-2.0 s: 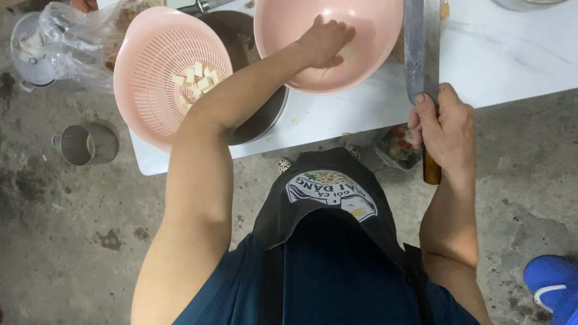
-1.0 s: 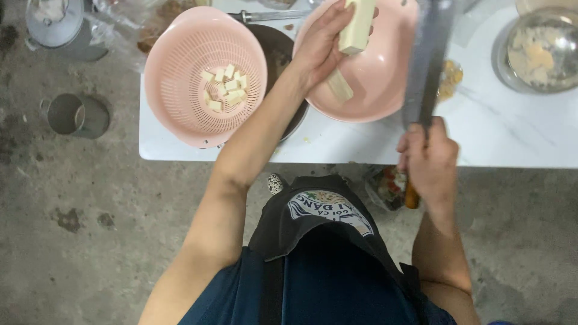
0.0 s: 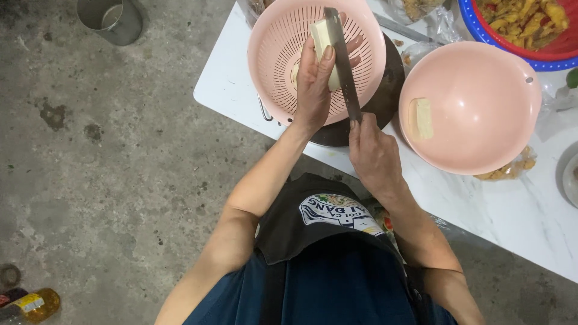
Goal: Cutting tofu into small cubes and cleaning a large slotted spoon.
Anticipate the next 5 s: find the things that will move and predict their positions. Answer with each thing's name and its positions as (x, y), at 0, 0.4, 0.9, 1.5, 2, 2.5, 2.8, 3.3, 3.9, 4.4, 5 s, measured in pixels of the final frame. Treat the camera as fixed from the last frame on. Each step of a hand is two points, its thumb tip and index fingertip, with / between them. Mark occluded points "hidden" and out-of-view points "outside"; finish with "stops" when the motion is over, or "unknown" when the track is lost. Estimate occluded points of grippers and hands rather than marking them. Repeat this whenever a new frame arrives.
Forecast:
wooden-handled cleaver knife: (345, 77) (328, 78) (359, 72) (344, 90) (342, 87) (337, 89) (335, 88) (330, 87) (327, 92) (322, 96) (336, 87)
white tofu block: (326, 52) (319, 57) (309, 56) (297, 65) (301, 69) (297, 66) (300, 66) (291, 65) (294, 66) (288, 69) (287, 66)
left hand: (329, 53)/(331, 26) (315, 59)/(318, 35) (310, 59)/(312, 38) (300, 76)/(317, 48) (304, 79)/(321, 52) (303, 69)/(317, 50) (306, 70)/(321, 52) (299, 67)/(313, 37) (301, 68)/(317, 38) (292, 76)/(313, 28) (296, 67)/(314, 26)
right hand: (352, 124)/(359, 125) (335, 121)/(343, 124) (367, 109)/(374, 112) (367, 127)/(378, 131) (363, 123)/(376, 128) (358, 127)/(370, 132) (356, 123)/(367, 126) (351, 123)/(362, 125) (347, 126)/(357, 126) (344, 133)/(357, 137) (353, 122)/(363, 125)

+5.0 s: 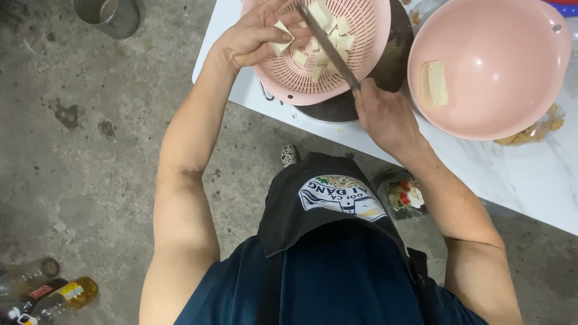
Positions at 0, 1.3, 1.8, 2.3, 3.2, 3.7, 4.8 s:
wooden-handled cleaver knife: (335, 56) (344, 46) (564, 113) (577, 177) (362, 53) (330, 53) (333, 54)
white tofu block: (437, 83) (437, 83) hidden hidden (336, 32) (308, 33) (316, 33)
left hand: (291, 39)/outside (292, 11)/(288, 7) (452, 96)/(485, 87) unknown
right hand: (355, 93)/(367, 95) (361, 83)/(371, 86) (552, 120)/(543, 135) (562, 190)/(548, 207) (379, 105)/(387, 107) (349, 103)/(360, 109) (347, 101)/(355, 104)

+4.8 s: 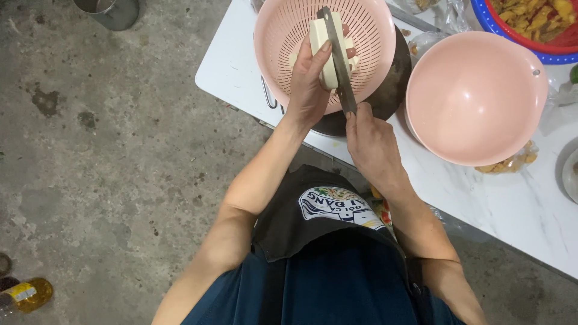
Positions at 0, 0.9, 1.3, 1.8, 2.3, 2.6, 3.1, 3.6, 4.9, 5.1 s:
wooden-handled cleaver knife: (340, 70) (380, 53) (373, 67) (362, 76) (360, 69) (348, 79) (353, 69) (339, 80) (329, 89) (328, 90)
white tofu block: (326, 50) (309, 39) (313, 53) (317, 54) (313, 57) (310, 56) (306, 60) (302, 56) (298, 64) (299, 66)
left hand: (327, 46)/(332, 24) (313, 53)/(323, 21) (317, 64)/(335, 31) (321, 62)/(338, 32) (321, 62)/(337, 33) (322, 60)/(335, 37) (318, 62)/(333, 34) (310, 60)/(327, 28) (295, 73)/(324, 21) (294, 76)/(325, 23)
right hand: (349, 115)/(356, 119) (393, 101)/(400, 105) (390, 103)/(401, 106) (383, 114)/(393, 116) (377, 109)/(390, 116) (371, 117)/(385, 123) (370, 109)/(384, 115) (363, 119)/(376, 124) (354, 125)/(368, 131) (353, 126)/(366, 132)

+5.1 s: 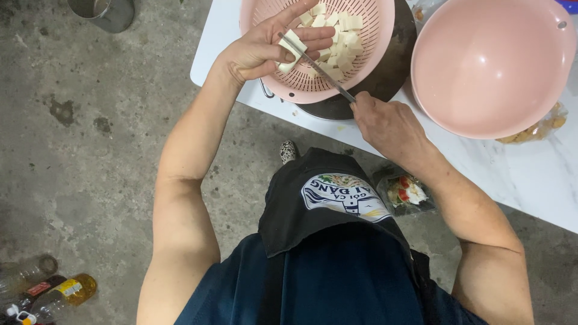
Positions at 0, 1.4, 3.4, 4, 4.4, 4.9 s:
wooden-handled cleaver knife: (323, 73) (338, 48) (536, 188) (546, 210) (322, 90) (74, 191)
white tofu block: (291, 51) (304, 10) hidden hidden hidden hidden
left hand: (286, 63)/outside (298, 15)/(303, 4) (307, 53)/(294, 32) (291, 42)/(285, 29) (319, 177)/(327, 158) (125, 229)/(154, 217)
right hand: (353, 109)/(368, 114) (356, 92)/(367, 99) (512, 205)/(527, 203) (542, 195)/(563, 190) (340, 141)/(334, 135) (68, 199)/(85, 200)

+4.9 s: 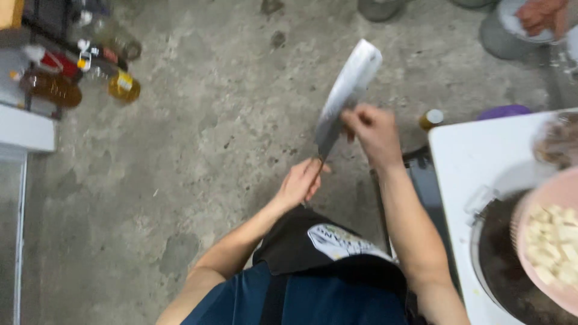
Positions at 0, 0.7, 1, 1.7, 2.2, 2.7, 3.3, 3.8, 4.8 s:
wooden-handled cleaver knife: (341, 108) outside outside outside outside outside outside outside outside
left hand: (318, 160)/(327, 173) outside outside outside outside outside outside outside outside
right hand: (344, 113)/(345, 124) outside outside outside outside outside outside outside outside

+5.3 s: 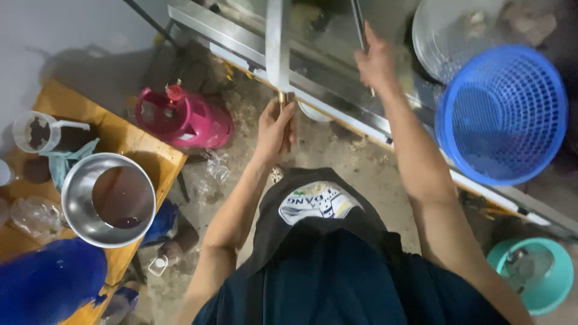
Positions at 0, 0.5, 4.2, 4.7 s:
wooden-handled cleaver knife: (278, 50) (253, 67) hidden outside
large metal slotted spoon: (359, 20) (412, 40) (393, 25) (393, 25)
left hand: (291, 105)/(293, 101) (277, 107)/(277, 105) unknown
right hand: (358, 49)/(367, 17) (390, 86)/(410, 64) outside unknown

